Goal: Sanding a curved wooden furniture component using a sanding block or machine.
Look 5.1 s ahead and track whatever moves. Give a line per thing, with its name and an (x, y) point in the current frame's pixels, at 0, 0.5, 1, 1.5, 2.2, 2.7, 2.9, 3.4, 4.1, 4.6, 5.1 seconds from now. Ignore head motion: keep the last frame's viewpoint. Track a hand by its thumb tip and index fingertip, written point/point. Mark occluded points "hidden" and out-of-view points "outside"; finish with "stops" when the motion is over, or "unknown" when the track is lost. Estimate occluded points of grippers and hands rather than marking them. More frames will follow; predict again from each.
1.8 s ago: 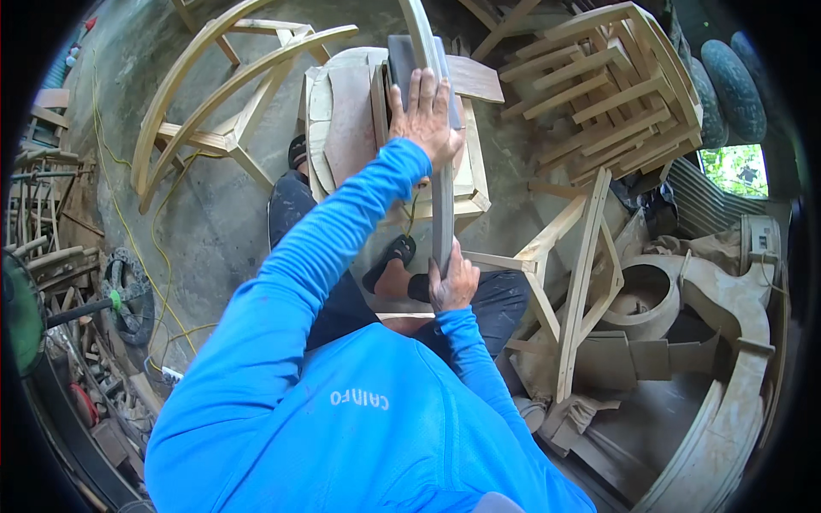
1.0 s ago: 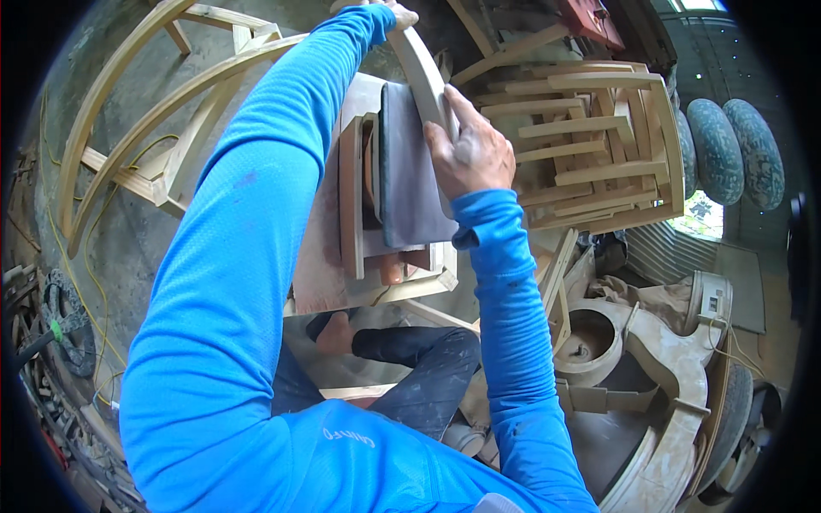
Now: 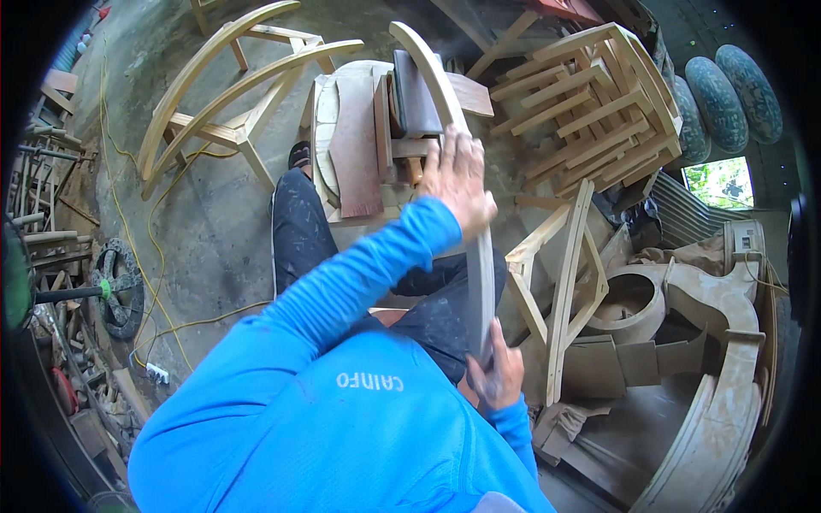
curved wooden rail: (476, 212) (444, 113) (417, 29) (414, 29) (435, 128) (406, 201) (407, 219) (397, 216) (409, 114) (588, 253) (556, 171)
left hand: (485, 195)/(471, 139) (452, 99)/(437, 65) (429, 26)/outside (423, 21)/(414, 8) (439, 161)/(441, 125) (373, 141)/(397, 166) (335, 117)/(336, 133) (289, 97)/(293, 108) (456, 85)/(449, 64) (584, 266)/(600, 250) (525, 163)/(531, 140)
right hand: (470, 360)/(497, 321) (457, 248)/(471, 204) (423, 66)/(431, 43) (415, 50)/(420, 34) (431, 255)/(452, 215) (469, 338)/(484, 311) (516, 329)/(562, 309) (514, 328)/(535, 300) (589, 336)/(623, 336) (631, 372)/(659, 339) (631, 362)/(666, 303)

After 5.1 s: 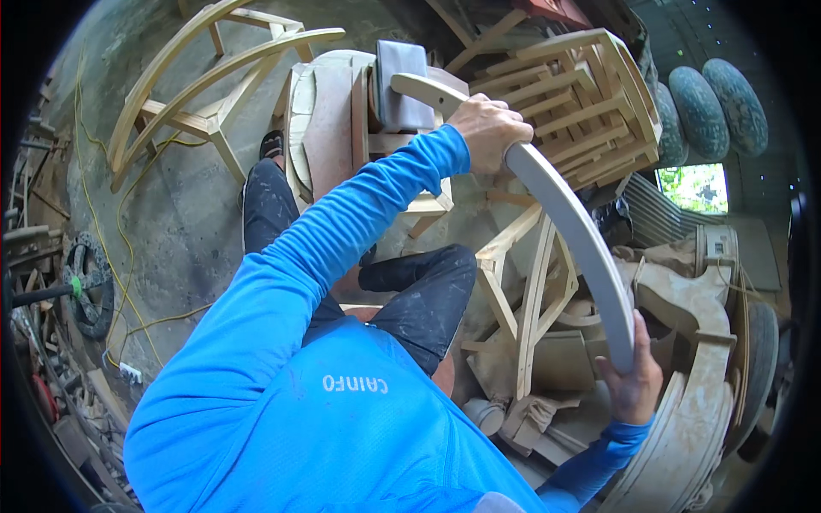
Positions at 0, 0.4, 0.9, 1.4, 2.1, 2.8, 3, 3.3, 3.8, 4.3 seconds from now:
curved wooden rail: (539, 177) (479, 143) (500, 163) (529, 219) (445, 140) (490, 248) (481, 251) (480, 221) (426, 79) (482, 220)
left hand: (507, 166)/(515, 145) (461, 125)/(473, 114) (470, 140)/(487, 126) (503, 196)/(516, 184) (429, 110)/(444, 103) (465, 226)/(494, 225) (452, 235)/(482, 229) (449, 207)/(491, 182) (380, 197)/(394, 164) (447, 197)/(439, 185)
right hand: (605, 364)/(641, 311) (507, 315)/(541, 272) (540, 343)/(573, 297) (563, 413)/(603, 367) (445, 282)/(478, 252) (467, 404)/(477, 378) (470, 398)/(495, 363) (467, 329)/(494, 296) (417, 77)/(431, 68) (474, 318)/(494, 284)

